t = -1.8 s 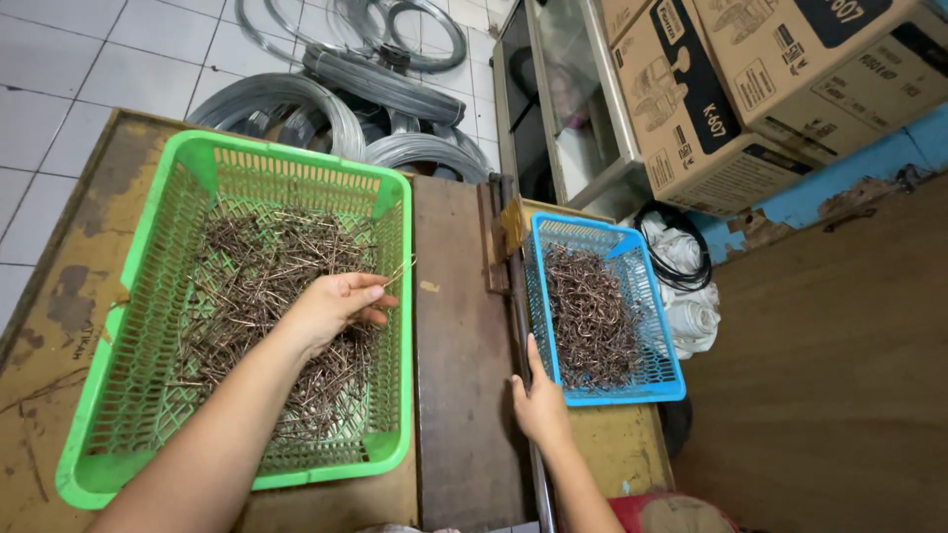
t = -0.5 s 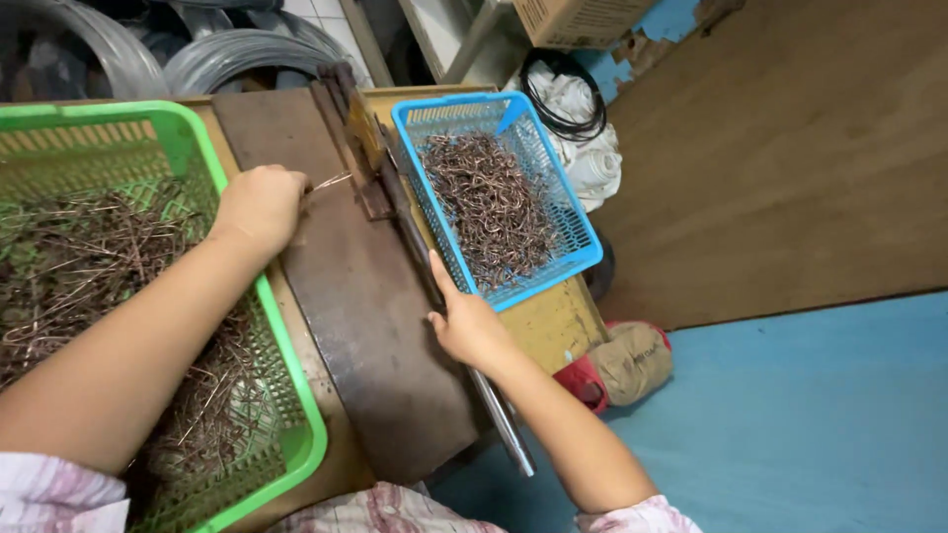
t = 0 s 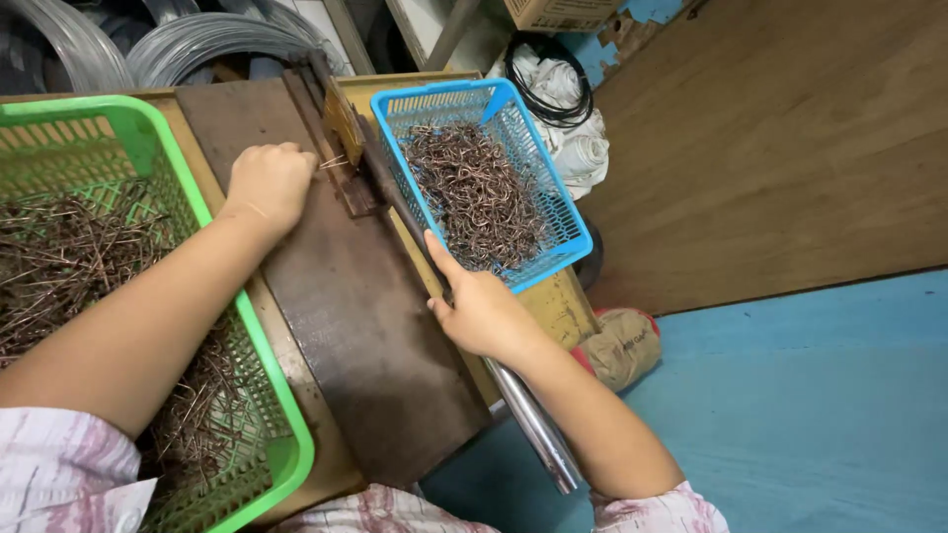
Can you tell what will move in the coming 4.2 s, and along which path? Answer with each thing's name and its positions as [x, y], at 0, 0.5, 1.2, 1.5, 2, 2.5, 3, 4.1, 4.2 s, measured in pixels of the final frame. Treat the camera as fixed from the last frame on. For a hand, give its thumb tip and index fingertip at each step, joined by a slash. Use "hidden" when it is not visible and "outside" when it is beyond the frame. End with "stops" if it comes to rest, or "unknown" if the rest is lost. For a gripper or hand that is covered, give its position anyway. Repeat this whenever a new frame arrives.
folded copper wire piece: [330, 163] [333, 162] [333, 163] [352, 158] [358, 153] [359, 154] [361, 154] hidden hidden
left hand: [298, 172]/[299, 179] [304, 162]/[320, 168] [327, 175]/[330, 161] [334, 172]/[336, 157] [336, 169]/[339, 155] [337, 169]/[339, 156] [328, 162]/[304, 113] [488, 249]/[485, 220] [488, 251]/[485, 223]
right hand: [434, 307]/[429, 238] [430, 313]/[427, 243] [432, 309]/[427, 240] [433, 309]/[425, 239] [429, 311]/[422, 244] [430, 310]/[422, 245] [433, 305]/[424, 243] [426, 314]/[431, 282] [426, 316]/[431, 282]

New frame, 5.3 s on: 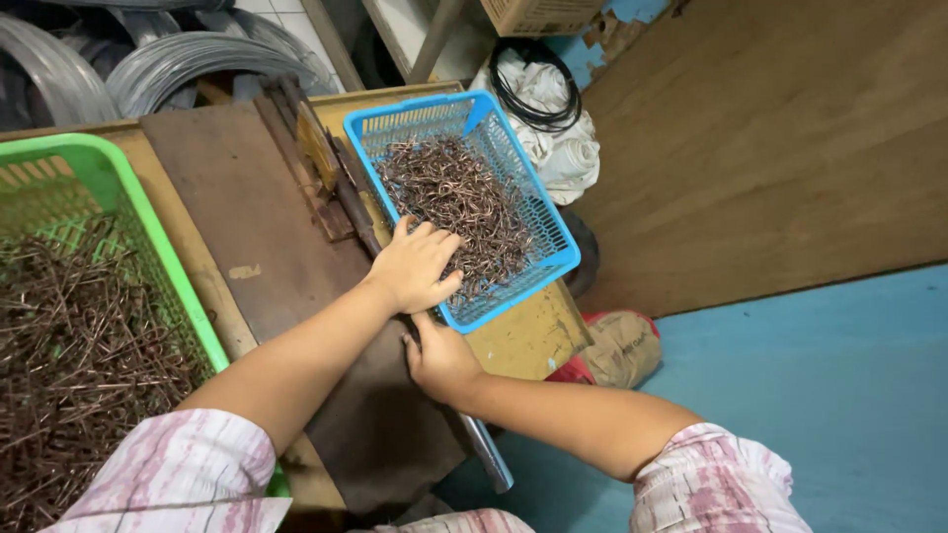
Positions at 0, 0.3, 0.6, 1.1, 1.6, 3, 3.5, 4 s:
metal bender lever handle: [397, 293] [397, 293] [397, 296] [395, 304] [400, 312] [411, 303] stops
folded copper wire piece: hidden hidden hidden hidden [314, 188] [342, 205] [350, 201] hidden
left hand: [464, 278]/[456, 249] [462, 277]/[452, 251] [462, 277]/[453, 250] [317, 189]/[300, 176] [304, 193]/[297, 189] [330, 239]/[327, 231] [341, 238]/[334, 223] [305, 280]/[256, 276]
right hand: [405, 337]/[407, 309] [408, 338]/[407, 309] [408, 338]/[407, 307] [401, 345]/[402, 286] [401, 349]/[398, 287] [408, 350]/[416, 278] stops

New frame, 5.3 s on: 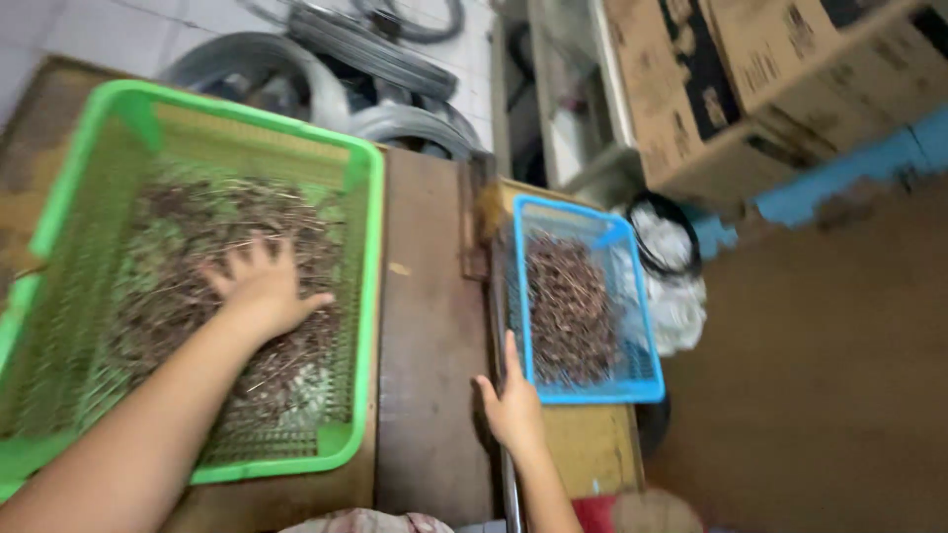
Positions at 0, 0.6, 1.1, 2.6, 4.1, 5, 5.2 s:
folded copper wire piece: hidden hidden hidden [293, 217] [293, 218] [318, 243] [343, 259]
left hand: [336, 299]/[284, 234] [310, 325]/[310, 277] [307, 268]/[295, 260] [291, 227]/[310, 220] [302, 252]/[282, 204] [314, 266]/[299, 235] [344, 277]/[341, 261]

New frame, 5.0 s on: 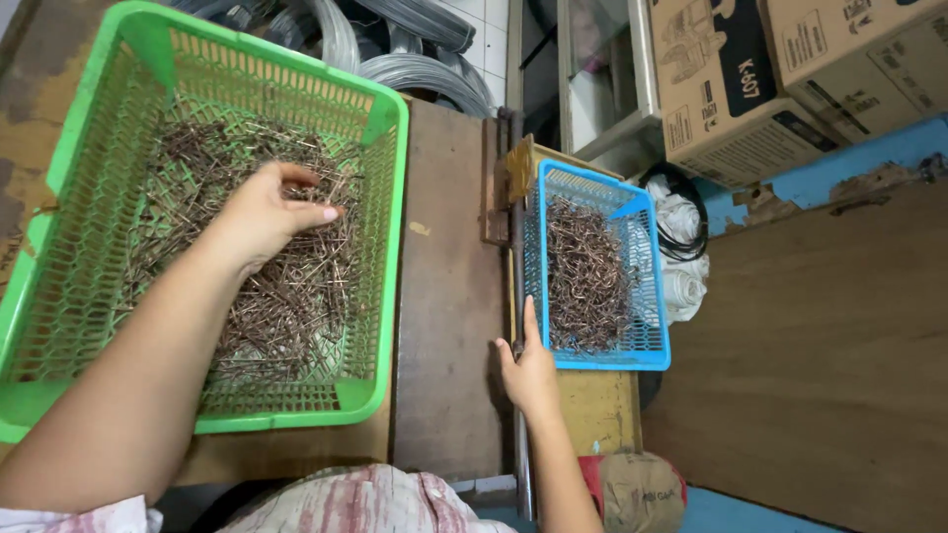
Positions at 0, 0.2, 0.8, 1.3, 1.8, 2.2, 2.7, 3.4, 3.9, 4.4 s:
folded copper wire piece: [335, 192] [359, 211] [466, 200] [466, 193] [472, 196] [492, 198] [496, 198] [502, 196] [513, 197] hidden
left hand: [331, 217]/[314, 183] [360, 230]/[357, 213] [438, 200]/[436, 205] [439, 196]/[443, 190] [453, 197]/[458, 194] [470, 199]/[478, 192] [472, 198]/[480, 191] [482, 208]/[482, 158] [575, 320]/[591, 286] [576, 322]/[588, 288]
right hand: [497, 344]/[529, 296] [504, 344]/[525, 296] [507, 349]/[528, 297] [524, 344]/[543, 290] [521, 345]/[542, 289] [518, 344]/[536, 290] [506, 347]/[528, 294] [506, 346]/[527, 294] [488, 349]/[508, 350] [499, 342]/[508, 350]

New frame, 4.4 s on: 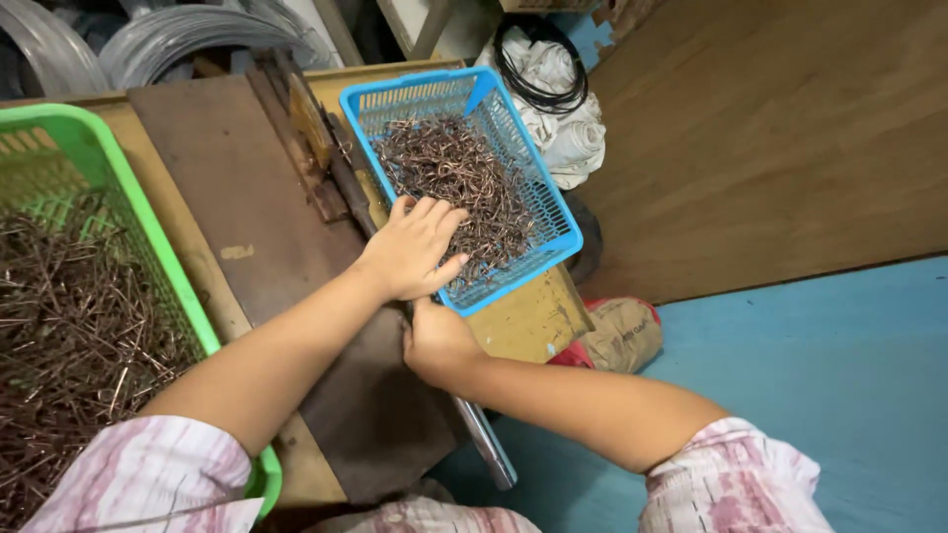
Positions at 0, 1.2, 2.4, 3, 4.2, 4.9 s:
left hand: [466, 261]/[464, 217] [468, 270]/[468, 223] [300, 176]/[294, 170] [295, 178]/[287, 170] stops
right hand: [404, 318]/[420, 319] [411, 325]/[419, 322] [403, 332]/[397, 270] [408, 329]/[398, 268] [407, 333]/[397, 270] [404, 338]/[396, 274]

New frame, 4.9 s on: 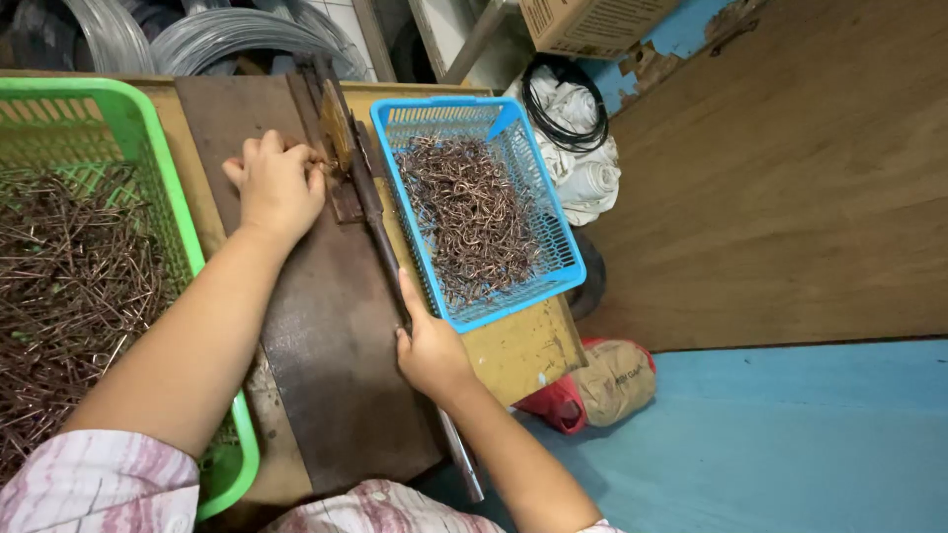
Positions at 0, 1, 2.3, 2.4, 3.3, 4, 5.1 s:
folded copper wire piece: [327, 166] [360, 211] [477, 137] hidden hidden hidden hidden
left hand: [317, 174]/[314, 166] [334, 239]/[336, 230] [181, 150]/[161, 68] [306, 231]/[196, 101] [207, 294]/[112, 246] [145, 290]/[157, 269] [85, 313]/[86, 307]
right hand: [399, 333]/[400, 271] [409, 331]/[413, 262] [401, 328]/[411, 268] [401, 326]/[411, 266] [403, 322]/[413, 260] [408, 318]/[418, 257] [399, 324]/[408, 265]

